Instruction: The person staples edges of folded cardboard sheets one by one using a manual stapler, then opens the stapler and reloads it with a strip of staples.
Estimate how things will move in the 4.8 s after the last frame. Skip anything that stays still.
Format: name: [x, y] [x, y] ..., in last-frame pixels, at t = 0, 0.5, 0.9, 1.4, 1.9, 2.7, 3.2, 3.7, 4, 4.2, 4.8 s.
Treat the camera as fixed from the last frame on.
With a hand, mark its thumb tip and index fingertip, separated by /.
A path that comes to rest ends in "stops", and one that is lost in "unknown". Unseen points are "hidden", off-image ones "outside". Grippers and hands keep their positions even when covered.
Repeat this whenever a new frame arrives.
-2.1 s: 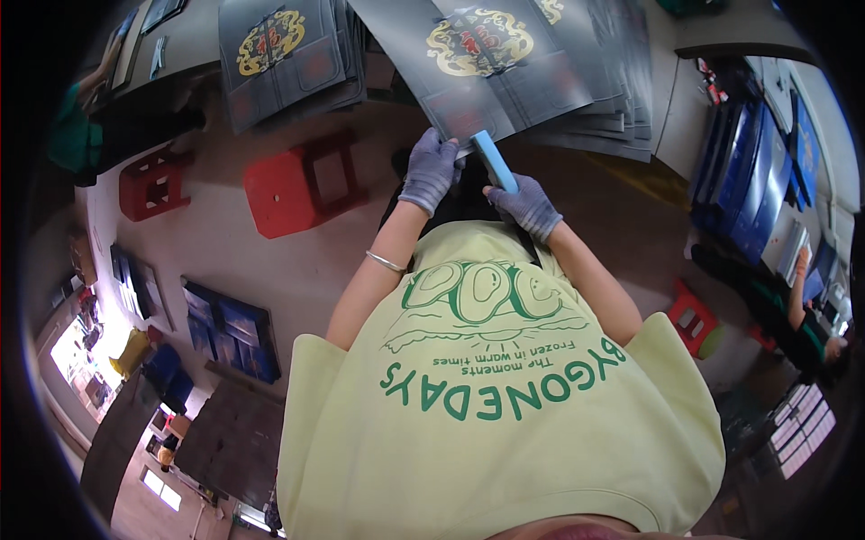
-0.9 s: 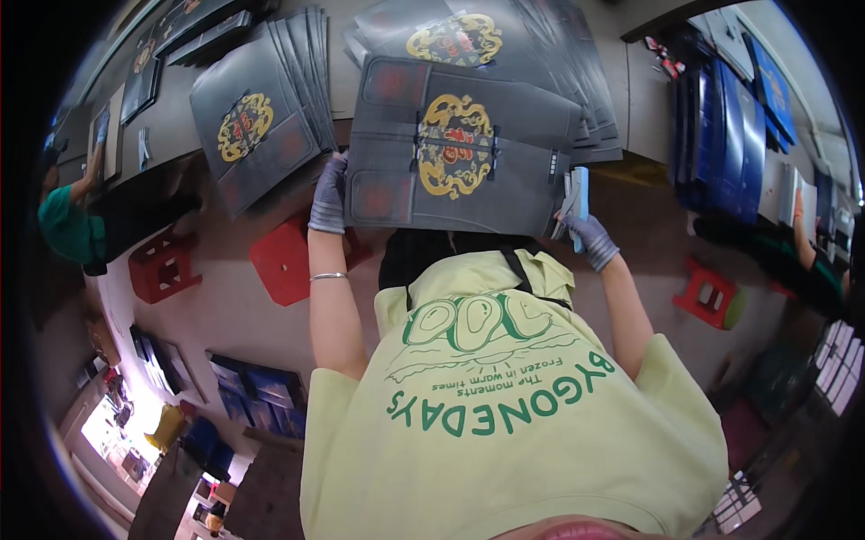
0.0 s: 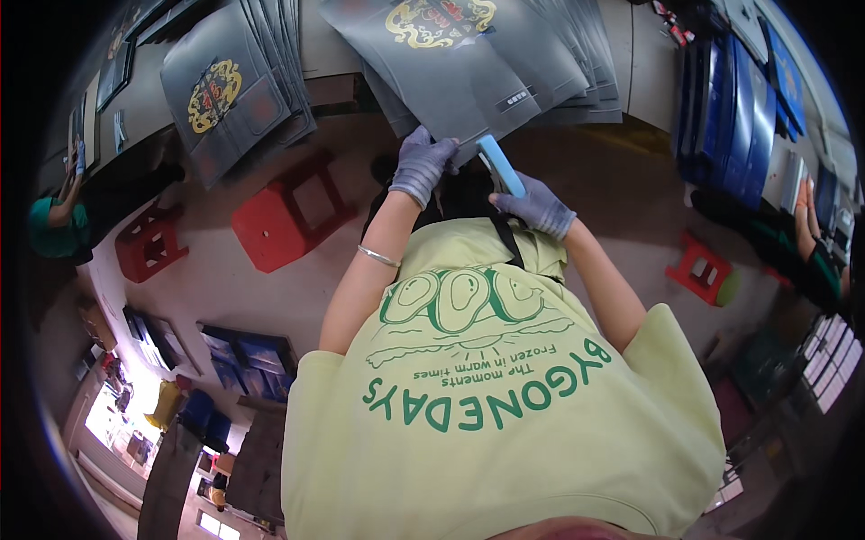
light blue plier stapler: [500, 166] [579, 125] [624, 125] [595, 164] [465, 158] [503, 161] [579, 168] [528, 170] [498, 165] [513, 160] [621, 119]
gray folded cardboard sheet with gold emblem: [446, 34] [450, 39] [442, 11] [476, 2] [476, 2] [476, 2] [476, 2] hidden hidden hidden hidden
gray folded cardboard sheet with gold emblem: [215, 94] [215, 94] [215, 94] [237, 81] [384, 39] [365, 65] [442, 103] [423, 39] [428, 41] [432, 39] [408, 5]
left hand: [458, 140]/[455, 135] [430, 149]/[430, 140] [380, 111]/[367, 124] [252, 169]/[255, 170] [406, 144]/[404, 140] [441, 157]/[438, 144] [310, 117]/[340, 106] [446, 132]/[444, 130] [450, 133]/[448, 131] [443, 143]/[441, 139] [407, 105]/[402, 121]
right hand: [493, 198]/[497, 192] [559, 146]/[561, 151] [606, 146]/[609, 152] [574, 188]/[576, 185] [460, 194]/[464, 184] [503, 188]/[507, 185] [571, 177]/[562, 175] [517, 200]/[516, 188] [491, 193]/[500, 191] [512, 183]/[516, 180] [603, 133]/[605, 137]

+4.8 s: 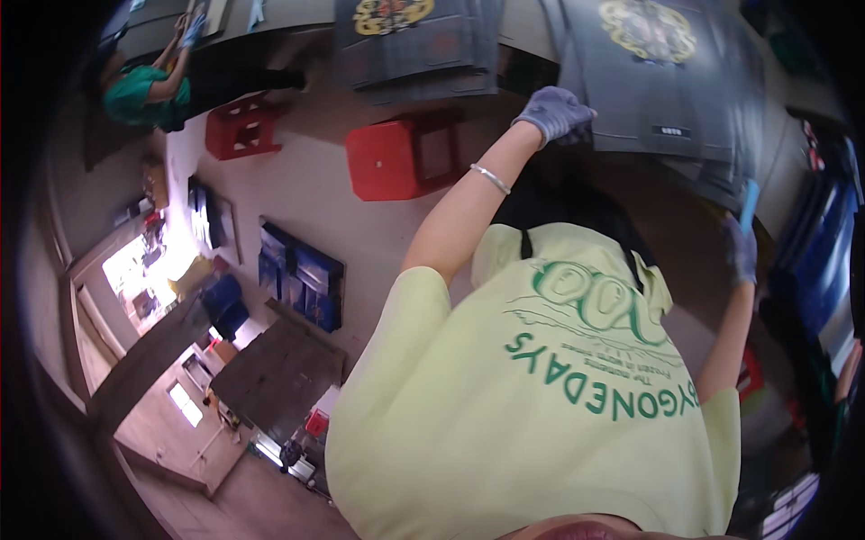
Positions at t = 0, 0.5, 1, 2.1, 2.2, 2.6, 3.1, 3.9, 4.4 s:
light blue plier stapler: [747, 209] [733, 246] [640, 197] [715, 230] [744, 249] [683, 213] [646, 213] [737, 191] [717, 232]
gray folded cardboard sheet with gold emblem: [649, 38] [719, 100] [719, 100] [719, 100] hidden hidden hidden hidden hidden
gray folded cardboard sheet with gold emblem: [397, 16] [407, 13] [601, 50] [601, 59] [620, 79] [641, 89] [632, 80] [653, 56] [682, 45]
left hand: [593, 113]/[578, 124] [369, 87]/[351, 91] [573, 136]/[575, 132] [580, 148]/[583, 146] [542, 120]/[547, 127] [587, 134]/[597, 138] [617, 163]/[614, 156] [613, 145]/[593, 148] [401, 78]/[364, 85]
right hand: [730, 214]/[728, 218] [714, 256]/[713, 259] [626, 226]/[630, 216] [696, 235]/[690, 228] [730, 242]/[723, 231] [670, 212]/[660, 213] [630, 236]/[635, 231] [715, 203]/[719, 214] [745, 259]/[757, 227]

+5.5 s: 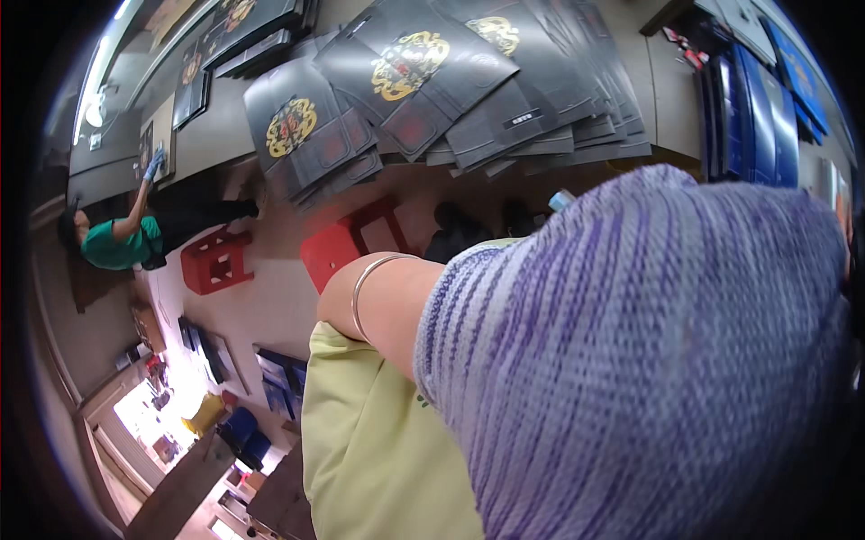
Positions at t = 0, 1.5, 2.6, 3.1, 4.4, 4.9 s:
light blue plier stapler: [562, 201] [488, 167] [531, 140] [550, 183] [531, 190] [515, 194]
gray folded cardboard sheet with gold emblem: [409, 66] [418, 71] [417, 98] [398, 108] [451, 86] [457, 92]
left hand: [530, 212]/[596, 182] [436, 150]/[437, 151] [408, 190]/[411, 185] [448, 178]/[450, 172] [476, 172]/[478, 170] [482, 182]/[483, 178]
right hand: [586, 227]/[593, 217] [480, 192]/[488, 189] [521, 157]/[527, 163] [549, 203]/[555, 195] [521, 216]/[528, 213] [508, 215]/[516, 222]

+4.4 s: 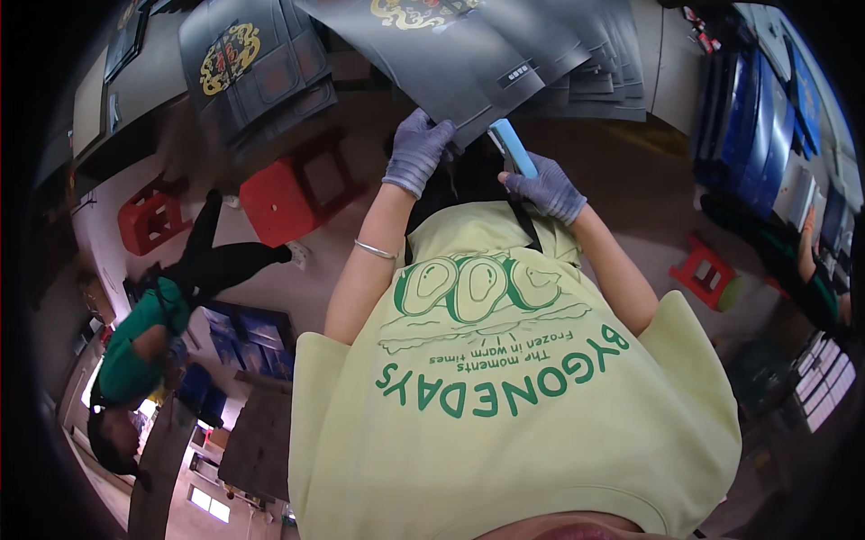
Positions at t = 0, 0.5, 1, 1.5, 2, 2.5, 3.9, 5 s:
light blue plier stapler: [514, 150] [494, 151] [583, 101] [653, 118] [624, 128] [546, 150] [562, 135] [533, 171]
gray folded cardboard sheet with gold emblem: [435, 22] [440, 30] [440, 7] outside outside hidden hidden hidden
gray folded cardboard sheet with gold emblem: [230, 58] [230, 58] [230, 58] [230, 58] [241, 56] [492, 16] [460, 25] [477, 34]
left hand: [452, 124]/[454, 121] [458, 136]/[459, 130] [434, 143]/[427, 141] [287, 89]/[267, 98] [214, 138]/[217, 138] [449, 108]/[449, 101] [495, 125]/[494, 131] [486, 124]/[484, 119]
right hand: [501, 179]/[507, 174] [486, 176]/[492, 182] [567, 119]/[581, 135] [637, 128]/[640, 131] [604, 144]/[608, 137] [533, 175]/[532, 163] [545, 155]/[546, 159] [523, 198]/[525, 190]

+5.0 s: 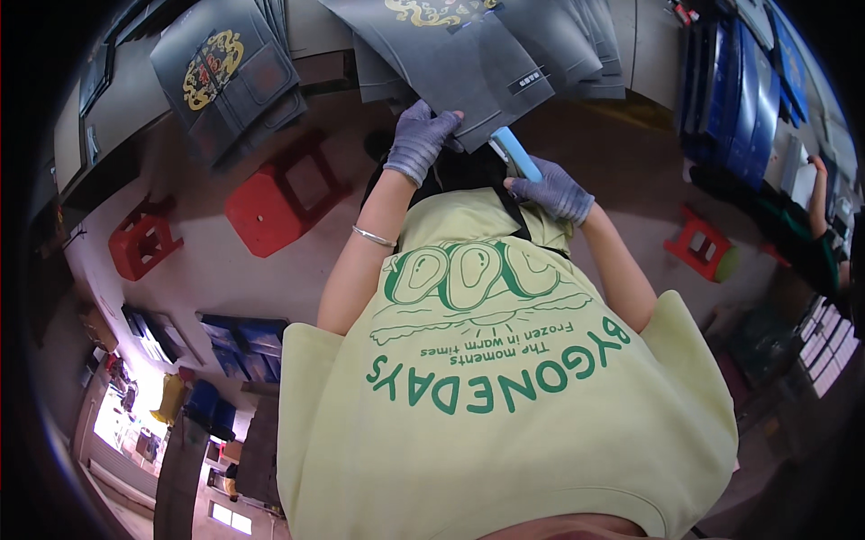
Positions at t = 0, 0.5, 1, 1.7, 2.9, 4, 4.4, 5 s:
light blue plier stapler: [515, 155] [542, 124] [611, 86] [486, 112] [503, 88] [530, 111] [515, 143] [575, 97]
gray folded cardboard sheet with gold emblem: [446, 22] [437, 23] outside outside outside outside hidden hidden
gray folded cardboard sheet with gold emblem: [212, 69] [212, 69] [212, 69] [237, 57] [363, 27] [419, 1] [405, 4] [419, 25]
left hand: [462, 112]/[459, 107] [442, 126]/[437, 123] [438, 84]/[425, 94] [254, 118]/[253, 123] [384, 146]/[384, 141] [436, 102]/[439, 101] [434, 107]/[432, 106] [424, 129]/[422, 122]
right hand: [506, 185]/[508, 176] [529, 144]/[524, 138] [592, 102]/[600, 110] [506, 158]/[477, 120] [494, 122]/[494, 118] [520, 129]/[507, 123] [513, 180]/[510, 162] [560, 122]/[561, 125]

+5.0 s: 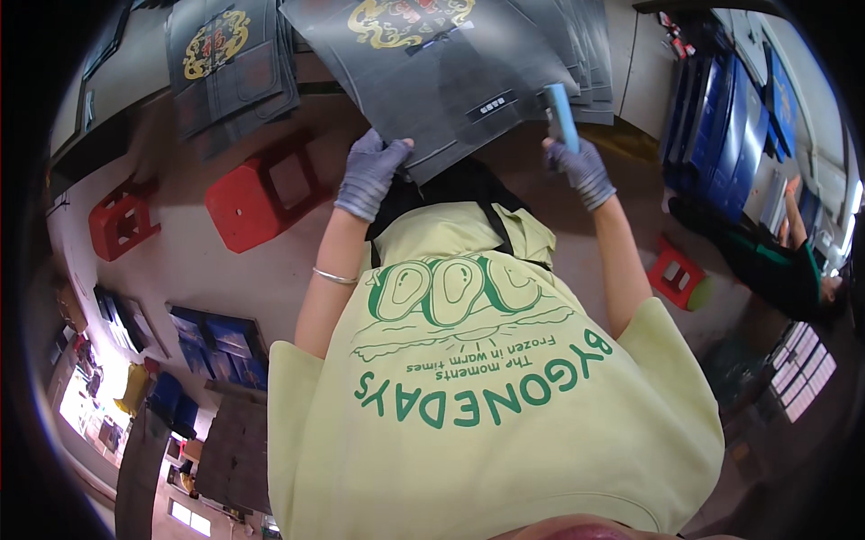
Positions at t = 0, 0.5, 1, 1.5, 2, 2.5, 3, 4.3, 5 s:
light blue plier stapler: [562, 119] [623, 127] [584, 157] [475, 153] [444, 144] [493, 128] [546, 146] [496, 140] [554, 112]
gray folded cardboard sheet with gold emblem: [422, 32] outside outside stops
gray folded cardboard sheet with gold emblem: [216, 45] [216, 45] [229, 47] [379, 13] [406, 23] [367, 45] [374, 24] stops
left hand: [411, 138]/[409, 131] [409, 86]/[403, 99] [193, 130]/[180, 140] [386, 121]/[388, 113] [406, 138]/[405, 130] [426, 150]/[423, 135] [446, 145]/[448, 144] [395, 75]/[406, 77] [478, 92]/[479, 93]
right hand: [545, 142]/[546, 145] [603, 142]/[599, 144] [566, 179]/[568, 176] [467, 190]/[468, 177] [438, 178]/[449, 178] [477, 156]/[483, 165] [533, 156]/[530, 153] [611, 174]/[620, 157] [666, 48]/[663, 46]

